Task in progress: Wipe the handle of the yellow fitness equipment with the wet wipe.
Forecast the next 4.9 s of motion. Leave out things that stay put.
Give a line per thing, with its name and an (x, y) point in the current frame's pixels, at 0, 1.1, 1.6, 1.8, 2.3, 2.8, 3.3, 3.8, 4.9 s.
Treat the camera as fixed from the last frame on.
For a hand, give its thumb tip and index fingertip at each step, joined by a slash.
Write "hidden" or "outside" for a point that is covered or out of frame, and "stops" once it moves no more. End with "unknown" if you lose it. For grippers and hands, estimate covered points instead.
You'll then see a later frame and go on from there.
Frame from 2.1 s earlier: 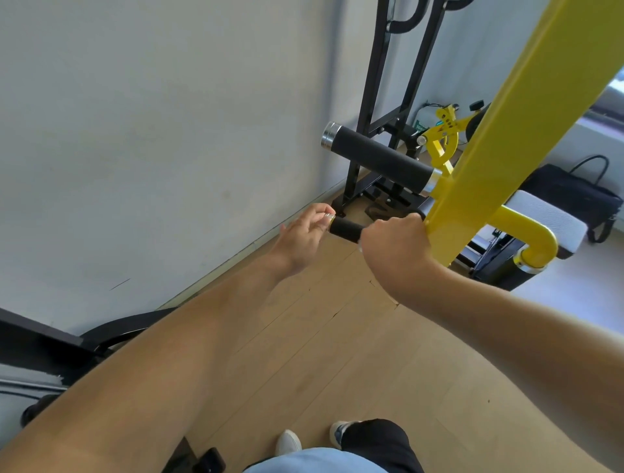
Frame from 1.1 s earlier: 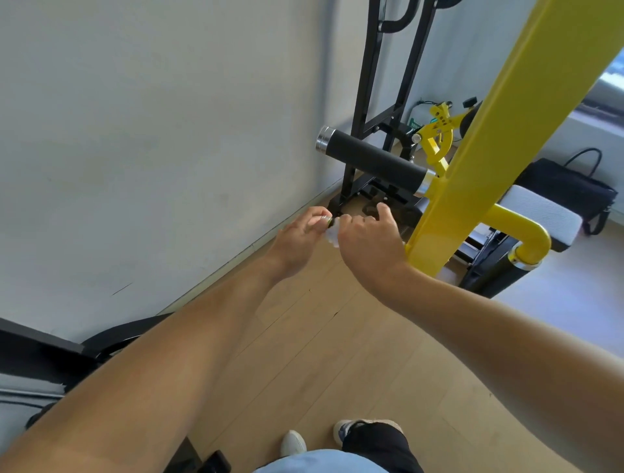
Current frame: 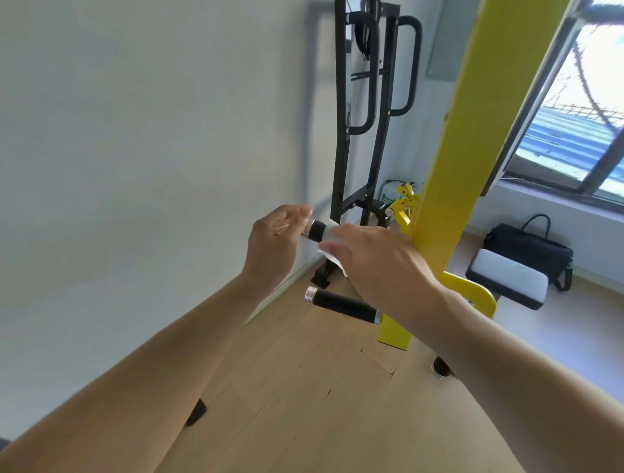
white wet wipe: (332, 244) (324, 233) (337, 238) (328, 231) (328, 222) (325, 236) (324, 226) (321, 231) (318, 229)
left hand: (306, 210)/(313, 213) (316, 219)/(321, 221) (309, 223)/(321, 217) (310, 221)/(322, 217) (294, 214)/(318, 209) (313, 218)/(313, 216) stops
right hand: (324, 242)/(337, 235) (334, 236)/(333, 231) (359, 248)/(366, 238) (315, 244)/(328, 201) (328, 189)/(328, 190) (327, 235)/(329, 237) (332, 232)/(330, 220) (313, 247)/(326, 210) (332, 231)/(336, 216)

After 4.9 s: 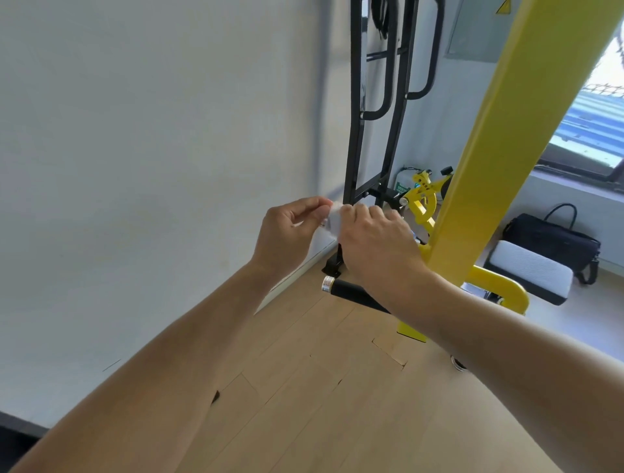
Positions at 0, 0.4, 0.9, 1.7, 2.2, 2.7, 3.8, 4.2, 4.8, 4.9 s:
white wet wipe: (331, 224) (348, 224) (355, 226) (332, 224) (332, 215) (382, 237) (340, 235) (357, 219) (373, 228) (375, 238)
right hand: (346, 227)/(350, 209) (369, 233)/(373, 213) (370, 235)/(379, 223) (337, 239)/(357, 222) (326, 226)/(348, 213) (395, 250)/(402, 246) (334, 216)/(340, 224) (377, 248)/(381, 230) (392, 257)/(404, 236) (402, 264)/(412, 241)

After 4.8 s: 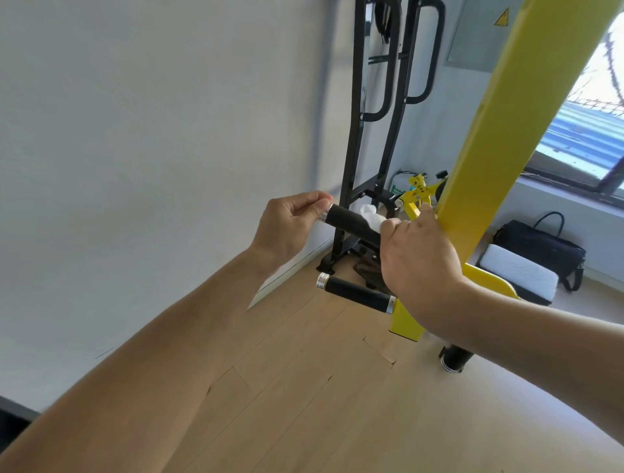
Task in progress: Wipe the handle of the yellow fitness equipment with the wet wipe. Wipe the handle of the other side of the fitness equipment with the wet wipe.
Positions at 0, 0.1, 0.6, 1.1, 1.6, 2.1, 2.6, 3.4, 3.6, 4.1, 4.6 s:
white wet wipe: (371, 216) (373, 225) (349, 293) (450, 433) outside hidden hidden hidden hidden hidden hidden
left hand: (328, 200)/(331, 197) (328, 200)/(331, 198) (318, 271)/(331, 260) (424, 414)/(440, 415) outside unknown
right hand: (389, 244)/(400, 225) (398, 249)/(407, 229) (362, 285)/(353, 299) (474, 437)/(471, 427) outside unknown

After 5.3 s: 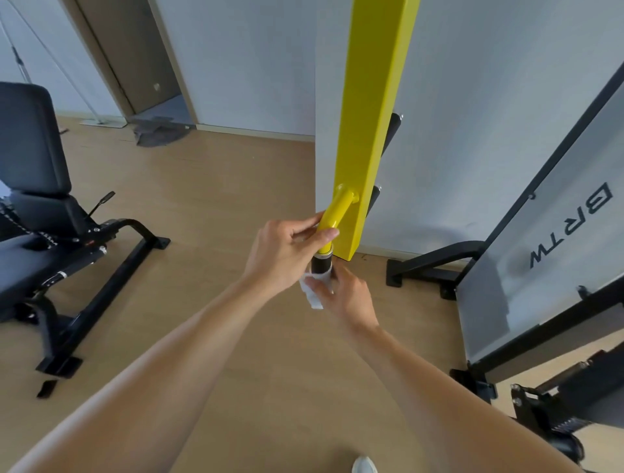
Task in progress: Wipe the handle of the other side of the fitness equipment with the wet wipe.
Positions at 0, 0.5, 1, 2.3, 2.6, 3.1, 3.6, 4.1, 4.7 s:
white wet wipe: (314, 290) (312, 289) (319, 296) (321, 278) (321, 281) (322, 293) (321, 293) (321, 290) (325, 305)
left hand: (334, 229)/(329, 215) (334, 227)/(331, 223) (335, 279)/(322, 244) (316, 297)/(317, 266) (302, 280)/(316, 252) (337, 223)/(336, 219) (337, 221)/(334, 215) (342, 223)/(339, 218) (344, 221)/(340, 217)
right hand: (310, 277)/(320, 284) (310, 276)/(315, 276) (318, 274)/(325, 267) (314, 268)/(320, 251) (316, 262)/(324, 270) (314, 281)/(323, 280) (311, 278)/(322, 276) (316, 268)/(326, 264) (316, 284)/(325, 281)

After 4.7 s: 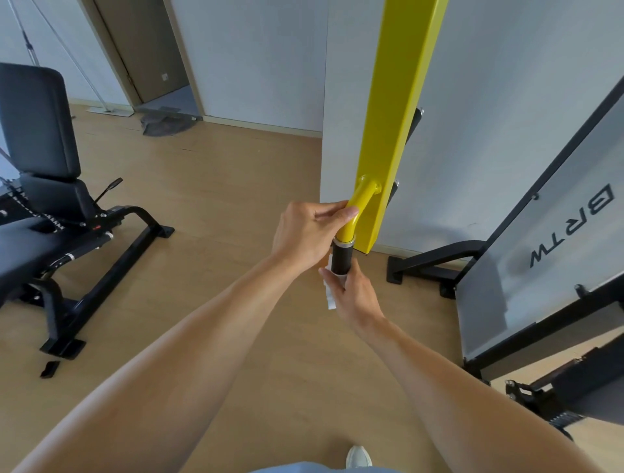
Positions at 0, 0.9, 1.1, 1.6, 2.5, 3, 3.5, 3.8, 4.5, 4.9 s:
white wet wipe: (331, 289) (335, 281) (337, 289) (341, 301) (263, 260) (273, 183) (308, 163) (310, 153) (334, 164) (354, 172)
left hand: (354, 206)/(350, 202) (351, 213)/(350, 206) (352, 219)/(349, 208) (356, 240)/(354, 214) (260, 248)/(259, 240) (269, 177)/(271, 185) (304, 166)/(305, 164) (310, 148)/(309, 153) (341, 153)/(344, 176) (365, 165)/(361, 174)
right hand: (323, 268)/(332, 266) (335, 259)/(341, 257) (328, 281)/(339, 282) (335, 281)/(344, 285) (268, 236)/(263, 247) (289, 164)/(278, 173) (317, 157)/(310, 170) (317, 146)/(310, 160) (351, 157)/(348, 161) (357, 167)/(367, 180)

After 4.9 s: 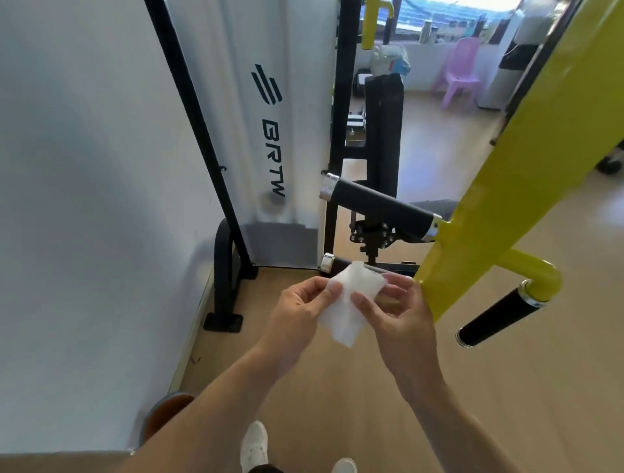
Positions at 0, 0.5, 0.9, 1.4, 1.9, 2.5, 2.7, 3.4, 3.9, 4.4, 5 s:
white wet wipe: (348, 301) (344, 270) (336, 271) (350, 269) (359, 269) (355, 272) (347, 265) hidden hidden (379, 275) (339, 264)
left hand: (338, 283)/(346, 291) (332, 256)/(336, 251) (332, 259)/(341, 254) (333, 258)/(339, 251) (333, 255)/(339, 250) (337, 253)/(342, 247) (334, 251)/(340, 246) (339, 258)/(343, 251) (334, 255)/(339, 248) stops
right hand: (356, 291)/(380, 277) (350, 287)/(360, 262) (343, 285)/(355, 260) (359, 289)/(366, 267) (355, 283)/(366, 261) (356, 273)/(363, 256) (355, 281)/(359, 259) (388, 271)/(398, 274) (388, 270)/(395, 275) (389, 270)/(392, 268) (349, 282)/(347, 259)

